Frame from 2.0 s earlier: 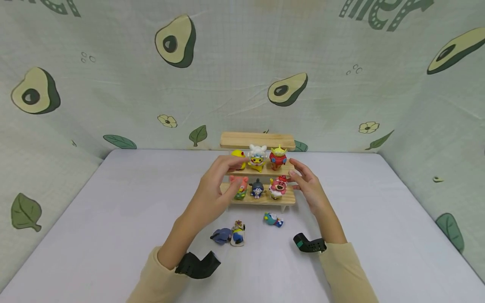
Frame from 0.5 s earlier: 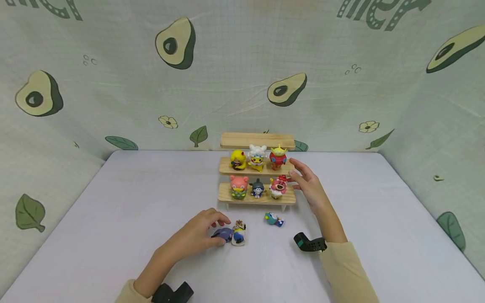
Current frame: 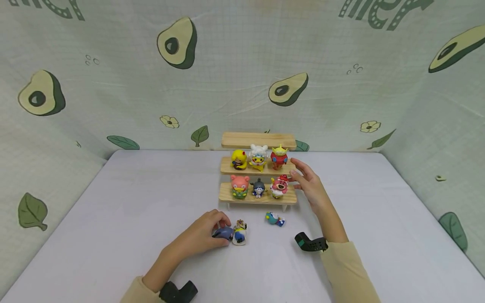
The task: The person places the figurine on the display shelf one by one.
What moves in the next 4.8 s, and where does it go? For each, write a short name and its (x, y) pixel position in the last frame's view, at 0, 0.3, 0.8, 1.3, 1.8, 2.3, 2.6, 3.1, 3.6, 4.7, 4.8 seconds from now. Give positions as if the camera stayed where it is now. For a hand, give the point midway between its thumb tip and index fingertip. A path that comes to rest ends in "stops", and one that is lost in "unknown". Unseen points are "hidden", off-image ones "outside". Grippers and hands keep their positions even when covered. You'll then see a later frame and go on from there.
blue-purple shark figurine: (224, 234) (224, 234) (224, 234) (221, 226) (214, 210) (204, 197) (201, 195) (207, 171) (219, 137) (209, 188) (209, 188)
left hand: (230, 239) (230, 239) (231, 239) (228, 232) (218, 209) (203, 191) (201, 189) (206, 167) (217, 132) (211, 148) (207, 156)

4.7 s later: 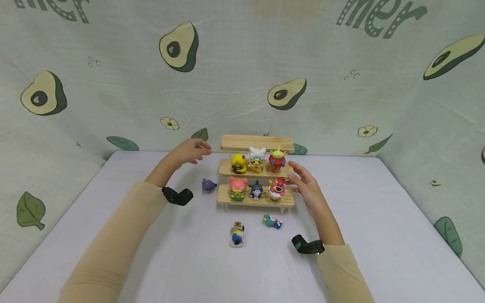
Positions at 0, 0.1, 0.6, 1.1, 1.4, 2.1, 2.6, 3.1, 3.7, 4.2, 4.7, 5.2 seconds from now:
blue-purple shark figurine: (208, 185) (208, 185) (208, 185) (211, 208) (208, 194) (230, 123) (266, 127) (276, 134) (278, 135) stops
left hand: (210, 150) (206, 158) (209, 197) (213, 214) (210, 196) (232, 120) (270, 124) (281, 133) (284, 137) (284, 137) (285, 137) (282, 132)

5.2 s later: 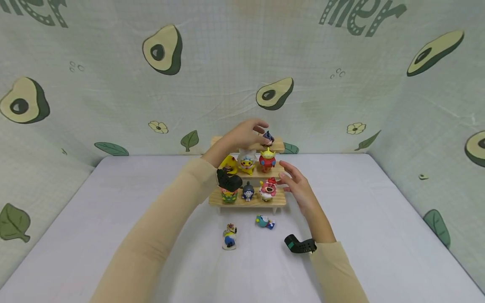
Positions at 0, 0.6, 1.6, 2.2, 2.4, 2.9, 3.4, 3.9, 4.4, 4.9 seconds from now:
crowned yellow minion figurine: (229, 237) (229, 237) (229, 237) (229, 237) (229, 237) (233, 238) (234, 238) (233, 237) (232, 227) (221, 204)
left hand: (271, 132) (259, 141) (232, 215) (229, 230) (230, 231) (233, 238) (232, 243) (232, 242) (230, 232) (222, 203)

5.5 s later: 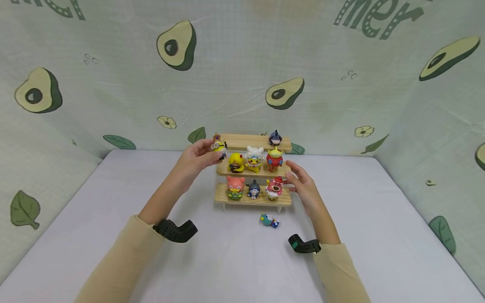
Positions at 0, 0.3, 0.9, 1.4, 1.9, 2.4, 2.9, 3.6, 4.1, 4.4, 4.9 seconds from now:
crowned yellow minion figurine: (219, 148) (225, 134) (247, 132) (255, 133) stops
left hand: (219, 148) (224, 133) (247, 130) (256, 132) (257, 132) (255, 133) (255, 134) (256, 134) (256, 134) (255, 133) (251, 125)

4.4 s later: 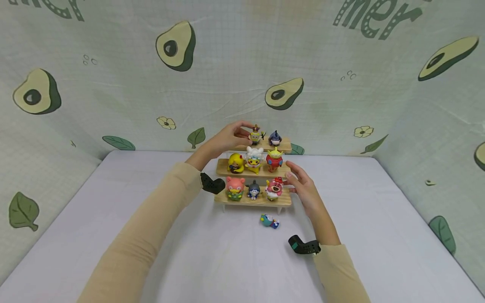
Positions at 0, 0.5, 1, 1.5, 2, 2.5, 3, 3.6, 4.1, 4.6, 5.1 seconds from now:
left hand: (255, 133) (251, 126) (260, 168) (276, 225) (265, 232) (264, 222) (270, 222) (270, 226) (271, 227) (278, 228) (272, 209)

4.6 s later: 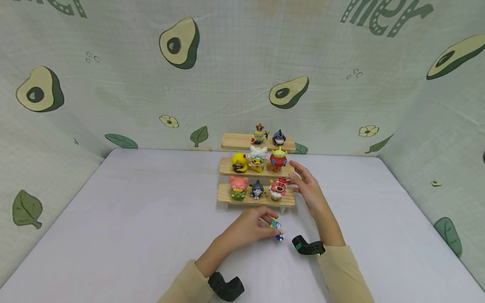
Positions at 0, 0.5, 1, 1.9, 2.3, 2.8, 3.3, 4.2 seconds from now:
small figurine with teal jester hat: (277, 230) (272, 214) (244, 186) (230, 135) (239, 134) (239, 134) (240, 134) hidden
left hand: (281, 228) (276, 209) (245, 178) (230, 128) (241, 127) stops

